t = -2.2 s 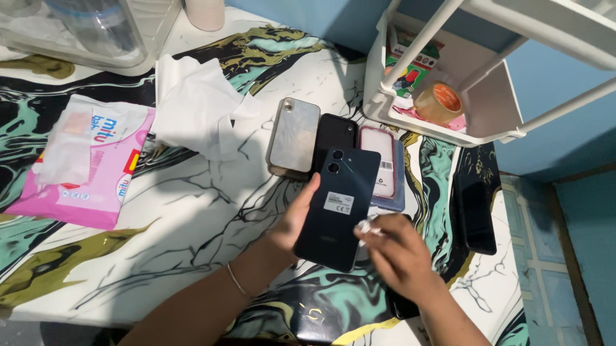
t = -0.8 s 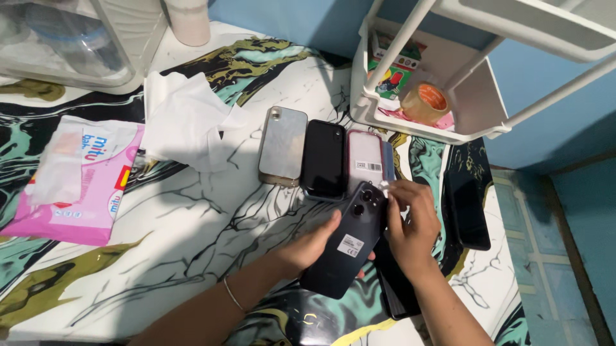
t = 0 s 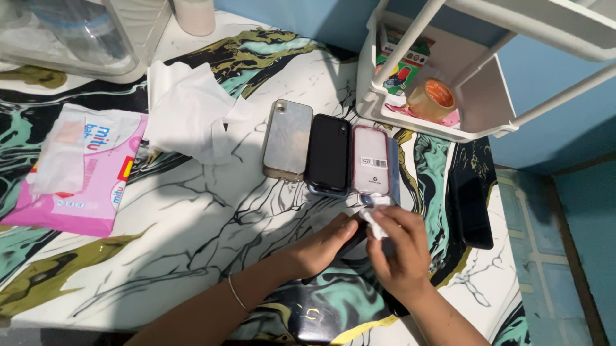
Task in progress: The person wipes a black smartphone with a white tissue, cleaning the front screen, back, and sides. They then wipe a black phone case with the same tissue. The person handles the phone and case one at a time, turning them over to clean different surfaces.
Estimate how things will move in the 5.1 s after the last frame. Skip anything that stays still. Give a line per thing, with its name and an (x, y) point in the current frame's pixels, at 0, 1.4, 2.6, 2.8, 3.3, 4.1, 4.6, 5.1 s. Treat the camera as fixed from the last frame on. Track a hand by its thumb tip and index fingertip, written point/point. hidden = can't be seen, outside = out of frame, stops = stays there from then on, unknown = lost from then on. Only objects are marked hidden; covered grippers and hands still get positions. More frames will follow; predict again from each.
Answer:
black smartphone: (350, 246) (318, 200) (334, 215) (346, 223) (343, 225) (330, 240) (324, 212) (321, 203)
crumpled white tissue: (373, 223) (326, 240) (318, 244) (366, 194) (375, 200) (347, 197) (313, 218) (299, 231)
left hand: (347, 225)/(366, 215) (297, 171)/(355, 196) (313, 186)/(362, 204) (328, 189)/(370, 216) (329, 198)/(335, 185) (322, 195)/(353, 200) (297, 178)/(348, 191) (290, 168)/(342, 177)
right hand: (374, 233)/(377, 215) (320, 259)/(326, 235) (329, 259)/(322, 247) (372, 210)/(372, 199) (368, 206)/(375, 197) (338, 236)/(351, 195) (321, 252)/(319, 216) (316, 259)/(304, 233)

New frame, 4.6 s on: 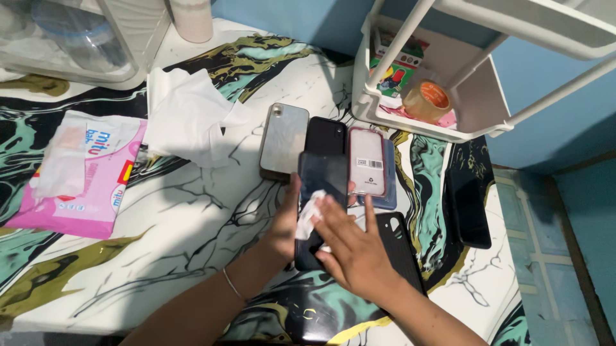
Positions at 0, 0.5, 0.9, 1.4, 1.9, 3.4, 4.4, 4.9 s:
black smartphone: (321, 210) (317, 200) (310, 199) (301, 193) (369, 237) (435, 192) (427, 189) (427, 189)
black ribbed phone case: (398, 254) (398, 254) (398, 254) (398, 254) (398, 254) (388, 258) (337, 204) (343, 223)
crumpled white tissue: (310, 215) (296, 228) (317, 206) (306, 225) (408, 209) (436, 254) stops
left hand: (294, 176)/(345, 189) (287, 166)/(338, 174) (280, 165)/(337, 176) (266, 161)/(324, 165) (350, 190)/(377, 208) (392, 215)/(385, 211) (300, 140)/(347, 157) (308, 151)/(361, 160)
right hand: (319, 249)/(315, 213) (314, 256)/(301, 231) (323, 241)/(321, 210) (328, 246)/(309, 226) (438, 186)/(419, 187) (447, 206)/(441, 213) (369, 262)/(370, 223) (400, 227)/(413, 223)

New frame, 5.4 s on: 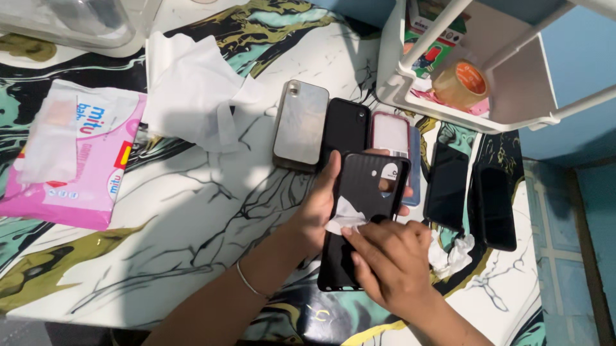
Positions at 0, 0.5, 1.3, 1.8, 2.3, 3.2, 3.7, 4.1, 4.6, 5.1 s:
black ribbed phone case: (361, 219) (363, 233) (363, 245) (365, 258) (364, 241) (363, 252) (373, 255) (378, 247) (384, 232) (393, 224)
white tissue: (346, 218) (367, 210) (372, 210) (383, 221) (356, 240) (375, 221) (377, 212) (390, 206) (398, 202) (392, 210)
left hand: (332, 159)/(386, 168) (350, 171)/(399, 196) (354, 178)/(404, 189) (363, 189)/(405, 200) (353, 175)/(404, 184) (362, 186)/(408, 190) (363, 190)/(406, 187) (362, 198)/(398, 178) (355, 185)/(397, 190) (370, 203)/(400, 188)
right hand: (358, 255)/(354, 232) (371, 236)/(368, 217) (371, 241)/(362, 215) (389, 228)/(379, 207) (362, 243)/(365, 223) (373, 225)/(378, 211) (383, 219)/(384, 206) (389, 212)/(391, 198) (397, 206)/(398, 194) (390, 213)/(396, 203)

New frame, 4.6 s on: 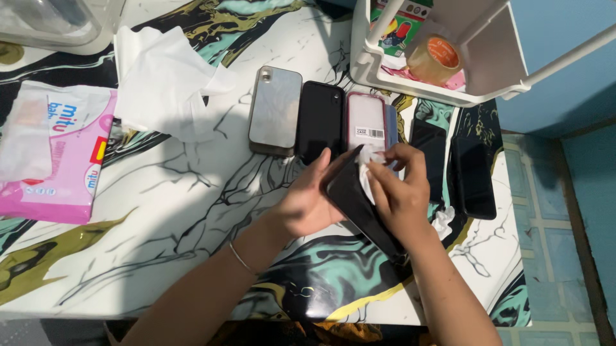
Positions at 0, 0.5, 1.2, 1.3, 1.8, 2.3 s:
black ribbed phone case: (364, 204) (370, 194) (364, 177) (361, 167) (358, 171) (368, 170)
white tissue: (369, 169) (362, 176) (380, 171) (414, 164) (434, 159) (375, 176)
left hand: (325, 156)/(367, 158) (338, 171)/(368, 155) (315, 156)/(344, 140) (305, 149)/(332, 133) (304, 144)/(334, 144) (313, 172)/(360, 146)
right hand: (368, 174)/(367, 161) (361, 180)/(364, 169) (390, 170)/(389, 161) (407, 162)/(400, 161) (442, 158)/(425, 149) (380, 170)/(384, 166)

